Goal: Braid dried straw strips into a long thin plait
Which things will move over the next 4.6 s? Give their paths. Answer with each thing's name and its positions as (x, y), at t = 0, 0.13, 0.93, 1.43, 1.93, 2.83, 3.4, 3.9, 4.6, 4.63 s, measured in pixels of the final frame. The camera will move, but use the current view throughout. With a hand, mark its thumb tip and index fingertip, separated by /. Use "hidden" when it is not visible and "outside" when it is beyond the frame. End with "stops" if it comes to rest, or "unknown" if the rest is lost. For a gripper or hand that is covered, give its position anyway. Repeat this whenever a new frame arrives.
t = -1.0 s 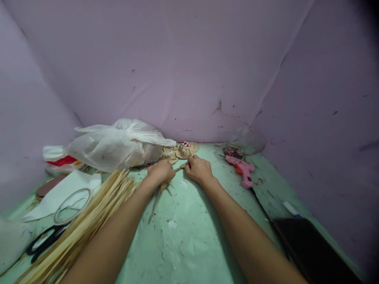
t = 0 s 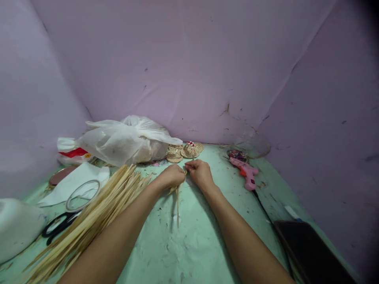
straw plait with loose ends: (184, 174) (185, 172) (185, 172) (186, 171) (187, 170) (187, 171) (186, 172) (192, 166) (189, 169) (189, 169)
left hand: (180, 179)/(181, 183) (180, 179)/(181, 182) (183, 179)/(183, 183) (181, 179)/(179, 183) (184, 177)/(180, 183) (185, 167)/(179, 174) unknown
right hand: (187, 166)/(185, 164) (187, 166)/(185, 164) (184, 180)/(184, 179) (186, 173)/(185, 178) (186, 172)/(191, 177) (188, 174)/(190, 179) (188, 176)/(187, 178) unknown

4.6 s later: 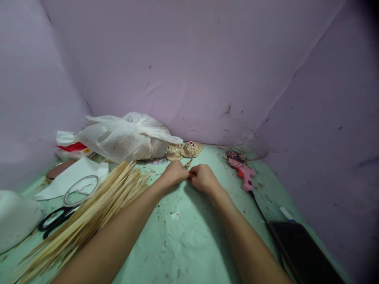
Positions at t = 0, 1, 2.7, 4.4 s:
left hand: (185, 176)/(184, 177) (184, 177)/(182, 174) (183, 167)/(185, 167) (185, 175)/(182, 173)

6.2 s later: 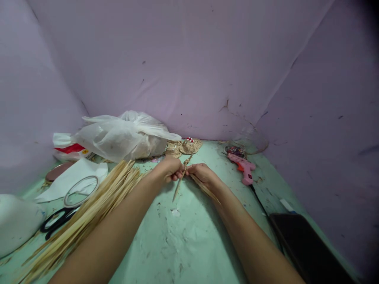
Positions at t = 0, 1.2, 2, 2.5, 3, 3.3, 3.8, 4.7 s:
single dried straw strip: hidden hidden hidden hidden (133, 207) (137, 209) (160, 198) (171, 204)
left hand: (182, 167)/(185, 170) (183, 175)/(182, 172) (181, 176)/(180, 178) (178, 175)/(179, 178) (148, 186)/(151, 179) (157, 179)/(158, 179) (180, 172)/(180, 172) (181, 172)/(180, 173)
right hand: (188, 173)/(187, 173) (180, 186)/(179, 182) (185, 174)/(185, 177) (184, 175)/(183, 176) (184, 174)/(186, 178) (185, 175)/(185, 177) stops

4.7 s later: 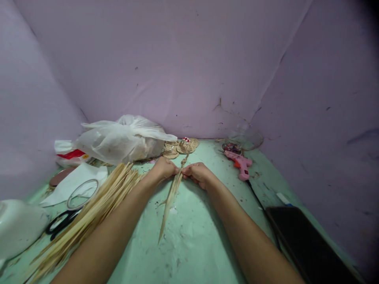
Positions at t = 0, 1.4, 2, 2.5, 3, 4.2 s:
single dried straw strip: (169, 203) (160, 199) hidden hidden hidden hidden
left hand: (178, 172)/(177, 172) (180, 174)/(180, 174) (184, 174)/(181, 175) (188, 172)/(184, 172) (182, 175)/(181, 175) (178, 175)/(177, 172)
right hand: (184, 173)/(182, 174) (184, 173)/(183, 174) (185, 175)/(181, 173) (187, 173)/(183, 172) (184, 172)/(183, 174) (175, 186)/(175, 183)

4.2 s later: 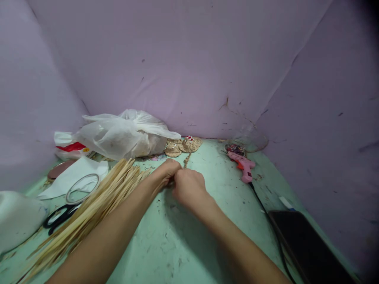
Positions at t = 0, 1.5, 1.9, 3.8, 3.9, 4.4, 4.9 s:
left hand: (181, 174)/(180, 170) (194, 186)/(195, 182) (183, 172)/(184, 174) (182, 173)/(176, 172) (182, 174)/(176, 171) (177, 176)/(176, 175) (182, 175)/(182, 174)
right hand: (178, 185)/(178, 181) (186, 174)/(188, 173) (186, 175)/(183, 175) (190, 171)/(189, 174) (186, 173)/(185, 176) (182, 175)/(184, 177) (184, 177)/(186, 176)

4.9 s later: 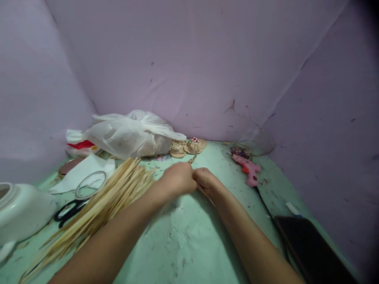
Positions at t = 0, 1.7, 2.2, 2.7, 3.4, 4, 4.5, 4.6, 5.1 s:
straw plait with loose ends: (192, 166) (185, 172) (186, 173) (185, 173) (190, 170) (186, 175) (188, 177) stops
left hand: (187, 176)/(187, 175) (183, 180)/(181, 179) (187, 177)/(183, 179) (184, 179)/(183, 182) unknown
right hand: (189, 178)/(191, 178) (186, 190)/(185, 186) (181, 184)/(180, 176) (186, 176)/(187, 182) (188, 178)/(189, 178) (188, 183)/(186, 183) stops

